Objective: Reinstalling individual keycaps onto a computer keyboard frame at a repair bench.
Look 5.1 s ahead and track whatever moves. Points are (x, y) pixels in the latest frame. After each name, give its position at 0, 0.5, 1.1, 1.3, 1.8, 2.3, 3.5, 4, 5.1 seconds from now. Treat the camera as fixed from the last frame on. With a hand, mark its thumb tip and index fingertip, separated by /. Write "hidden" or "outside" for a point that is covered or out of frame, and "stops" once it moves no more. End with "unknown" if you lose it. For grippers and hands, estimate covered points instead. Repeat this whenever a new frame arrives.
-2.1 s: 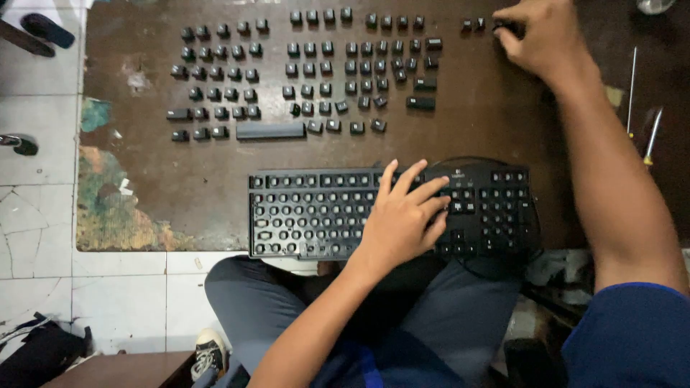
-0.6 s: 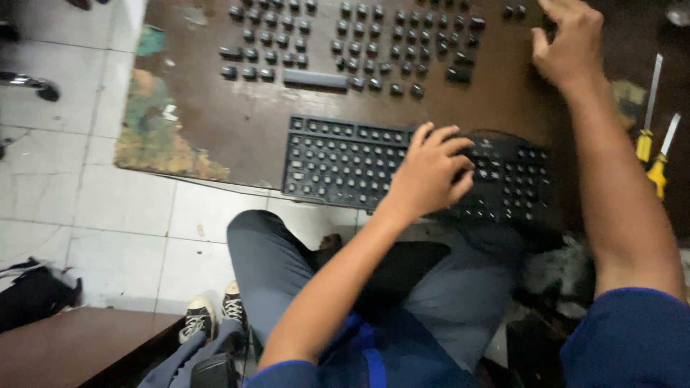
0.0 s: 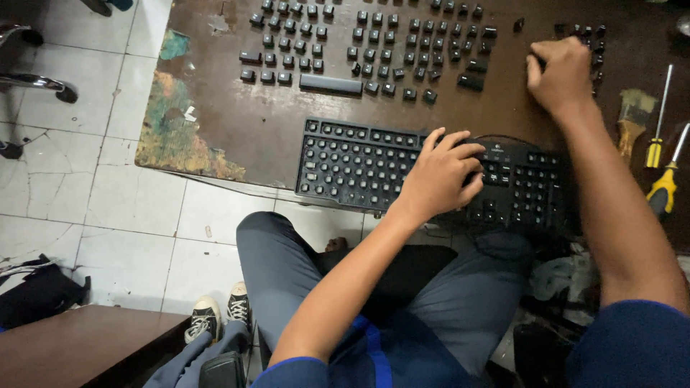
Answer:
small black keycap: (526, 65) (520, 102) (514, 146) (503, 159) (500, 161) (502, 162) hidden hidden hidden
small black keycap: (519, 25) (519, 25) (519, 25) (519, 25) (519, 25) (519, 25) (522, 27) (487, 159) (489, 159)
left hand: (480, 176)/(478, 172) (482, 175)/(483, 170) (482, 173)/(484, 168) (483, 172)/(484, 168) (484, 172)/(486, 166) (487, 178)/(493, 166) (491, 179)/(503, 157) (481, 161)/(489, 148) (479, 167)/(481, 156)
right hand: (529, 58)/(530, 45) (518, 105)/(515, 100) (517, 153)/(514, 140) (507, 168)/(504, 160) (500, 167)/(500, 162) (501, 168)/(501, 166) (515, 30)/(522, 13) (492, 168)/(487, 164) (489, 166)/(492, 162)

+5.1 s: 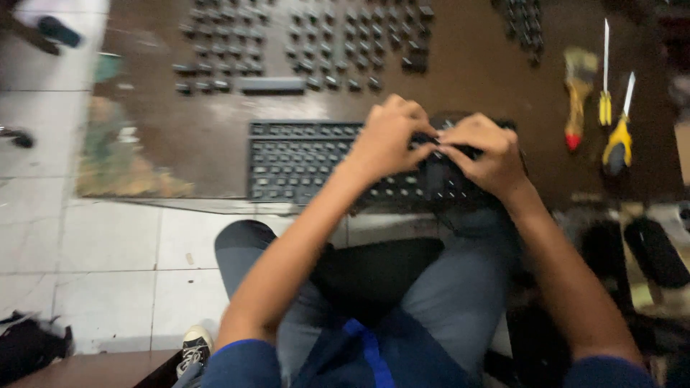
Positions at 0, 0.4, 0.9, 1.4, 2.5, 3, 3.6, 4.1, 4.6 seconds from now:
left hand: (428, 151)/(429, 139) (428, 145)/(431, 138) (431, 145)/(426, 144) (429, 155)/(428, 150) (426, 153)/(427, 142) (427, 154)/(427, 145) (474, 189)/(475, 136) (468, 201)/(473, 148) (467, 176)/(473, 147)
right hand: (438, 148)/(439, 143) (442, 144)/(441, 142) (442, 143)/(440, 142) (446, 153)/(438, 145) (443, 147)/(439, 139) (458, 133)/(457, 121) (519, 123)/(519, 116) (508, 0)/outside (498, 10)/(499, 1)

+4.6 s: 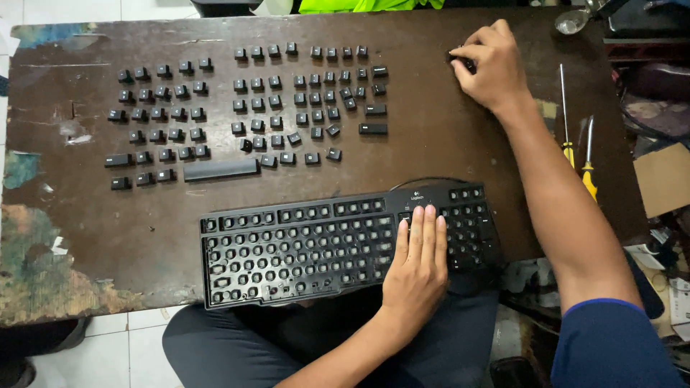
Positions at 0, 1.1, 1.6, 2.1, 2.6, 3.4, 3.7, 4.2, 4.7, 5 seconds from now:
small black keycap: (454, 58) (497, 77) (481, 175) (483, 173) (458, 212) (448, 221) (448, 220) (465, 198) (459, 206) (449, 223)
left hand: (440, 252)/(442, 218) (440, 256)/(449, 226) (424, 285)/(430, 268) (414, 288)/(420, 270) (414, 288)/(420, 271) (414, 287)/(420, 271) (415, 287)/(420, 271) (415, 288)/(421, 271) (432, 270)/(425, 251) (439, 249)/(428, 208)
right hand: (452, 59)/(452, 52) (496, 83)/(498, 70) (478, 174)/(477, 162) (483, 173)/(480, 158) (456, 210)/(454, 203) (450, 220)/(447, 217) (450, 220)/(446, 219) (466, 199)/(464, 191) (458, 206)/(456, 199) (451, 224)/(445, 216)

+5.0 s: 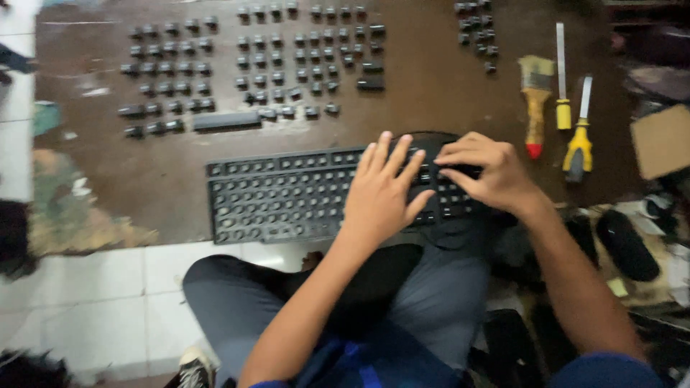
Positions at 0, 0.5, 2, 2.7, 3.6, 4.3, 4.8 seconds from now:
small black keycap: (460, 9) (460, 9) (460, 9) (453, 2) (438, 127) (442, 139) (446, 143)
right hand: (443, 172)/(437, 163) (447, 173)/(439, 160) (471, 12)/outside (463, 13)/outside (451, 129)/(449, 120) (449, 151)/(437, 137) (455, 151)/(450, 145)

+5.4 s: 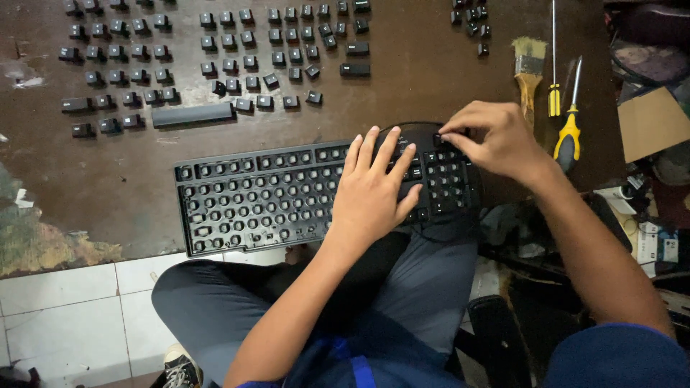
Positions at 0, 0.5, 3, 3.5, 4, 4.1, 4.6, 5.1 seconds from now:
small black keycap: hidden outside hidden hidden (488, 49) (480, 98) (454, 140) (454, 141)
left hand: (417, 187)/(412, 149) (418, 186)/(413, 147) (441, 156)/(436, 149) (441, 153)/(443, 137) (449, 155)/(455, 142) (448, 155)/(453, 147) (440, 153)/(441, 146) (439, 153)/(440, 147)

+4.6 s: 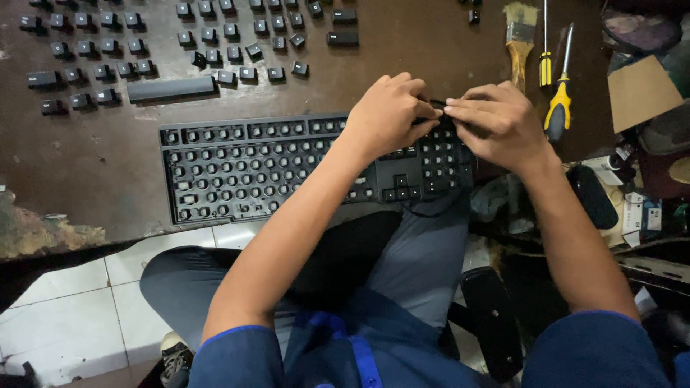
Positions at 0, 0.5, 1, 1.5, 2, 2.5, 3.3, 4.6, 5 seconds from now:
small black keycap: hidden hidden hidden hidden hidden hidden hidden (471, 25) (475, 108)
left hand: (429, 125)/(430, 119) (428, 126)/(429, 119) (442, 128)/(449, 113) (436, 133)/(442, 120) (437, 132)/(442, 118) (438, 127)/(445, 117) (435, 127)/(442, 119) (431, 108)/(437, 101) (430, 109)/(434, 104)

